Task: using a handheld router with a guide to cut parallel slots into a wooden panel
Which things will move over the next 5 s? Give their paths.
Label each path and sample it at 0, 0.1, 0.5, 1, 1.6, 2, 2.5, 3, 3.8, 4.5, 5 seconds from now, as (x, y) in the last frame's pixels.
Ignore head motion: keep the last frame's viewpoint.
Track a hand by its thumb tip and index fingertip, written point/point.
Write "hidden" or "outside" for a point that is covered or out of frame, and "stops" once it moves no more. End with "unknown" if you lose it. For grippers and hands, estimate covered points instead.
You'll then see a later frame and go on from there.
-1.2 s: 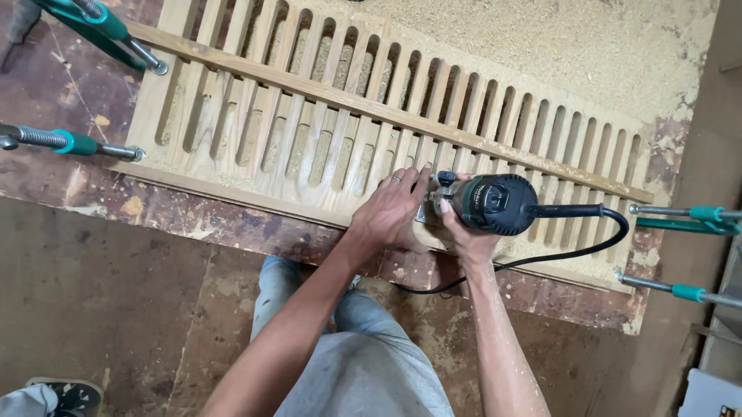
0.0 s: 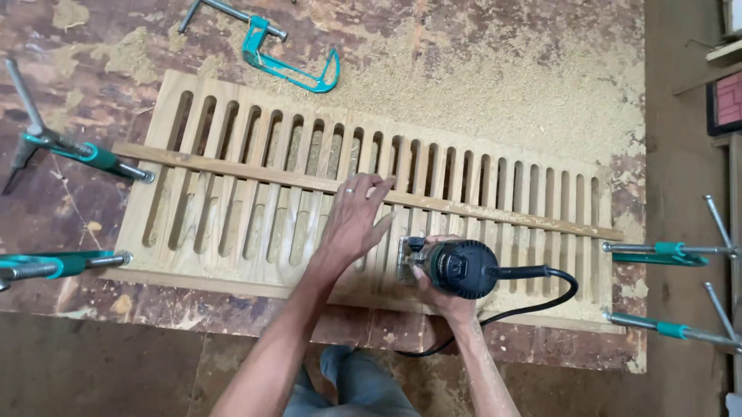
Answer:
black and green corded handheld router: (457, 266) (455, 270) (455, 272) (455, 271) (463, 230) (466, 227) (464, 256) (462, 240) (458, 281) (468, 222) (466, 248)
left hand: (393, 221)/(391, 185) (404, 211)/(409, 195) (432, 210)/(427, 203) (399, 206)/(406, 195) (408, 250)/(404, 217) (416, 257)/(411, 221) (413, 283)/(408, 241) (414, 326)/(406, 244) (415, 306)/(401, 264) (407, 258)/(410, 228) (408, 277)/(408, 244)
right hand: (411, 270)/(435, 248) (410, 267)/(434, 248) (411, 263)/(433, 245) (411, 264)/(436, 243) (420, 236)/(441, 218) (418, 234)/(447, 210) (422, 261)/(446, 242) (430, 254)/(455, 232) (415, 283)/(433, 265) (424, 233)/(446, 210) (425, 252)/(445, 233)

